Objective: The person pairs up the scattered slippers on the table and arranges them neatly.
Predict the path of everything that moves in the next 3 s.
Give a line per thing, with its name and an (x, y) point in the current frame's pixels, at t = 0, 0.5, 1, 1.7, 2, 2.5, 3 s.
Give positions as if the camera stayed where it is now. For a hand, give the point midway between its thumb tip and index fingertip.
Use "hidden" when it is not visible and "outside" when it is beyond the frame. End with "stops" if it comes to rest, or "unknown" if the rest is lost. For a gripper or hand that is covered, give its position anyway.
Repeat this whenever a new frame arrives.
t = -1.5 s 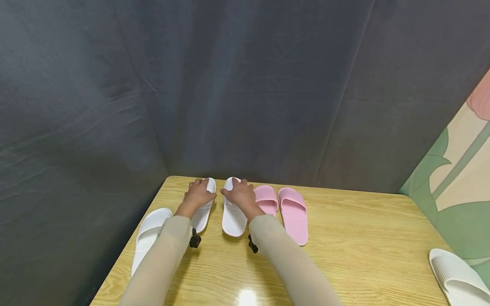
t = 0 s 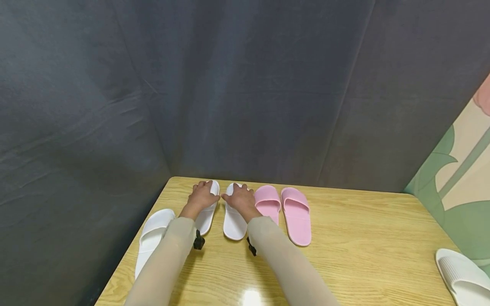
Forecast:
left hand: (220, 188) (220, 189) (220, 190) (220, 191) (220, 191) (220, 191) (214, 196)
right hand: (235, 190) (234, 190) (234, 190) (234, 191) (235, 192) (237, 187) (245, 184)

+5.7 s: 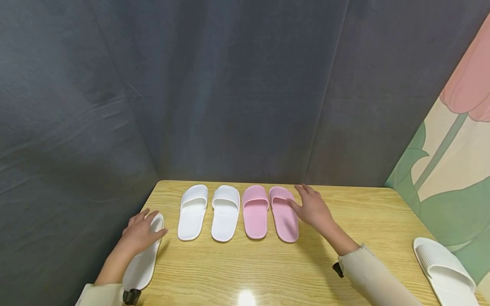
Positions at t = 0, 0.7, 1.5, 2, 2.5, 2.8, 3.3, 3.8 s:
right hand: (298, 193) (315, 198) (341, 204) (354, 207) (372, 212) (382, 215) (400, 224) (413, 233)

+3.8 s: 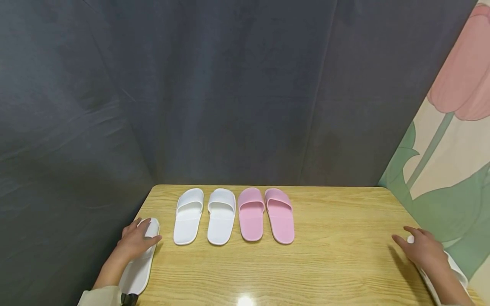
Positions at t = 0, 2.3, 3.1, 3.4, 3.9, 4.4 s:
large white ribbed slipper: (140, 257) (142, 257) (147, 252) (150, 250) (153, 247) (155, 245)
large white ribbed slipper: (442, 273) (432, 270) (419, 262) (415, 259) (408, 254) (403, 251)
left hand: (160, 228) (158, 229) (163, 223) (166, 221) (169, 218) (172, 216)
right hand: (406, 231) (421, 244) (408, 230) (405, 226) (396, 221) (391, 217)

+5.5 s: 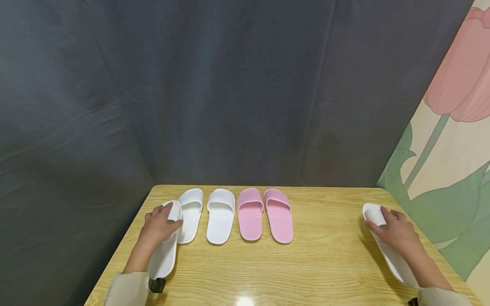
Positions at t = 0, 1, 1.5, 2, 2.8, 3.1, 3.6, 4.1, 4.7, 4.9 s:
large white ribbed slipper: (165, 241) (173, 239) (177, 238) (181, 237) (188, 235) (190, 234) (195, 234) (200, 233) (209, 231) (213, 231)
large white ribbed slipper: (391, 245) (387, 242) (383, 241) (381, 240) (377, 238) (375, 237) (372, 236) (371, 236) (366, 234) (365, 233)
right hand: (381, 213) (378, 210) (374, 209) (371, 209) (367, 208) (365, 207) (363, 207) (361, 207) (357, 205) (356, 205)

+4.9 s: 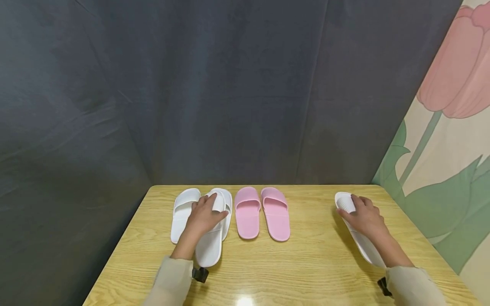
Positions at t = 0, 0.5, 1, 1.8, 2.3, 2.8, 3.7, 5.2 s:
large white ribbed slipper: (211, 230) (217, 229) (223, 227) (233, 226) (241, 225) (246, 224) (260, 219) (288, 213)
large white ribbed slipper: (361, 229) (358, 228) (356, 227) (353, 226) (352, 224) (350, 223) (347, 222) (344, 218)
left hand: (227, 202) (233, 201) (239, 200) (250, 199) (258, 198) (263, 197) (277, 194) (305, 189)
right hand: (351, 202) (349, 201) (348, 200) (346, 200) (344, 199) (342, 199) (340, 197) (338, 194)

